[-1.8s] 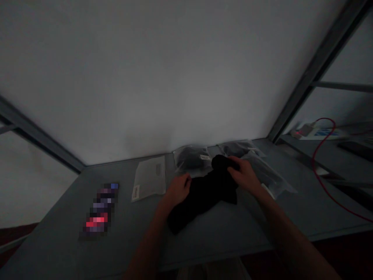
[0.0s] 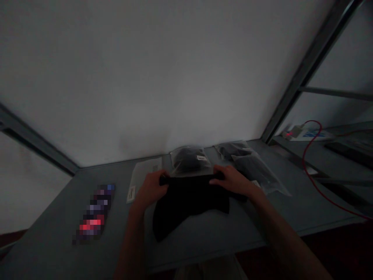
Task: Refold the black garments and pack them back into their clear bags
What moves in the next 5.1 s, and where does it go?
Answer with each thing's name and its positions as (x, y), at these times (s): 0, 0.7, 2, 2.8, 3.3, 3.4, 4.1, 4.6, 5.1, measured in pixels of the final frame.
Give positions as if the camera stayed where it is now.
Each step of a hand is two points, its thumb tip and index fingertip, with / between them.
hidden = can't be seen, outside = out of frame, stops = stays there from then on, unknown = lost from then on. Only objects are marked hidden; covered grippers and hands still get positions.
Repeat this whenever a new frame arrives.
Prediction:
black garment: (191, 198) (199, 199) (205, 214) (202, 208) (203, 211) (203, 214) (206, 219) (201, 222) (206, 221)
left hand: (165, 186)/(171, 182) (159, 166)/(160, 160) (190, 200)/(189, 185) (186, 191)/(184, 181) (180, 190)/(178, 177) (179, 190)/(180, 183) (166, 207)/(174, 200) (179, 217)/(183, 202) (183, 256)/(183, 222)
right hand: (212, 182)/(213, 178) (221, 170)/(219, 171) (232, 244)/(215, 192) (220, 178)/(218, 168) (221, 180)/(215, 174) (224, 180)/(218, 178) (240, 190)/(227, 186) (212, 214)/(205, 194) (231, 235)/(221, 206)

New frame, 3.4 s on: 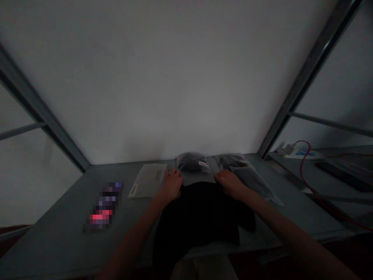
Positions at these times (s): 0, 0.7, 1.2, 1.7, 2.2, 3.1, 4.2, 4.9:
left hand: (181, 191)/(182, 185) (168, 205)/(175, 201) (181, 213)/(185, 201) (182, 249)/(184, 218) (163, 264)/(176, 248) (163, 215)/(161, 210) (177, 239)/(179, 211) (202, 263)/(212, 249)
right hand: (222, 186)/(216, 184) (236, 196)/(224, 192) (209, 214)/(204, 196) (226, 235)/(218, 207) (233, 241)/(220, 231) (217, 203)/(215, 199) (201, 226)/(201, 198) (215, 221)/(194, 208)

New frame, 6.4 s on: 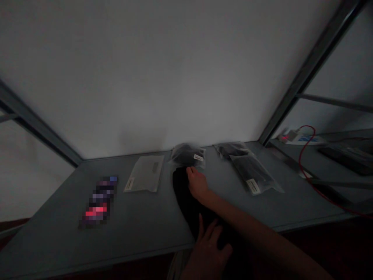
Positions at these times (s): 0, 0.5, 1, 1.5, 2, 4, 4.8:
black garment: (204, 215) (206, 220) (206, 221) (206, 223) (207, 223) (190, 191) (188, 190)
left hand: (234, 260)/(227, 248) (211, 231)/(209, 222) (170, 176)/(175, 171) (176, 174)/(182, 172) (185, 177)/(184, 172) (181, 174)/(184, 180) (175, 174)/(176, 172)
right hand: (193, 178)/(187, 172) (184, 178)/(187, 178) (187, 184)/(184, 184) (190, 181)/(183, 184) (197, 200)/(192, 182) (194, 173)/(192, 170) (194, 173)/(189, 168)

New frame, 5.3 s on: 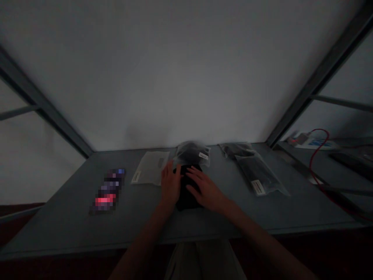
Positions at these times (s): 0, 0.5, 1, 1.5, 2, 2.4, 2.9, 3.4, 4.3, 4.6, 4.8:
black garment: (188, 187) (189, 188) (189, 191) (195, 214) (197, 211) (197, 210) (198, 208) (203, 212) (193, 201) (194, 196) (202, 196)
left hand: (179, 174)/(180, 166) (182, 187)/(190, 183) (180, 204)/(192, 193) (197, 242)/(197, 223) (189, 228)/(191, 213) (185, 190)/(183, 188) (192, 199)/(187, 192) (194, 211)/(188, 188) (170, 178)/(174, 176) (158, 175)/(162, 171) (162, 186)/(158, 179)
right hand: (189, 186)/(185, 174) (186, 202)/(186, 182) (202, 213)/(192, 192) (210, 233)/(203, 221) (217, 261)/(208, 206) (205, 208)/(202, 190) (202, 201)/(199, 192) (209, 199)/(206, 193) (208, 208)/(206, 194) (225, 199)/(223, 182) (234, 187)/(240, 176)

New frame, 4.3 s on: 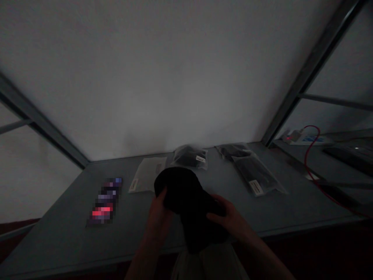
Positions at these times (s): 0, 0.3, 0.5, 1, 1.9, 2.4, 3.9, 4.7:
black garment: (192, 206) (193, 201) (201, 201) (203, 200) (201, 217) (199, 210) (194, 201) (199, 210)
left hand: (168, 184)/(172, 182) (155, 182)/(159, 177) (161, 193)/(157, 186) (173, 198)/(159, 184) (180, 175)/(180, 158) (190, 252)/(203, 231) (183, 220)/(195, 209) (183, 213)/(184, 209)
right hand: (207, 213)/(205, 198) (224, 202)/(221, 184) (232, 189)/(238, 177) (213, 214)/(210, 194) (233, 268)/(211, 227) (233, 241)/(209, 223) (207, 233)/(198, 204) (209, 200)/(212, 187)

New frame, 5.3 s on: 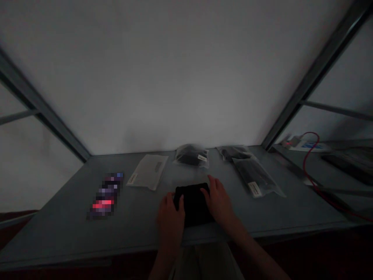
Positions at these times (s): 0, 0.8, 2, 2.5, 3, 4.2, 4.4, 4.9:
black garment: (194, 205) (199, 204) (191, 181) (198, 187) (195, 177) (194, 177) (192, 178) (194, 175)
clear plastic bag with label: (149, 171) (149, 171) (166, 175) (169, 176) (178, 171) (175, 171) (171, 172) (177, 171)
left hand: (180, 196)/(175, 196) (197, 194)/(192, 184) (171, 176)/(173, 175) (180, 176)/(177, 175) (194, 190)/(190, 186) (183, 182)/(177, 187) (180, 188)/(178, 196) (185, 194)/(184, 202)

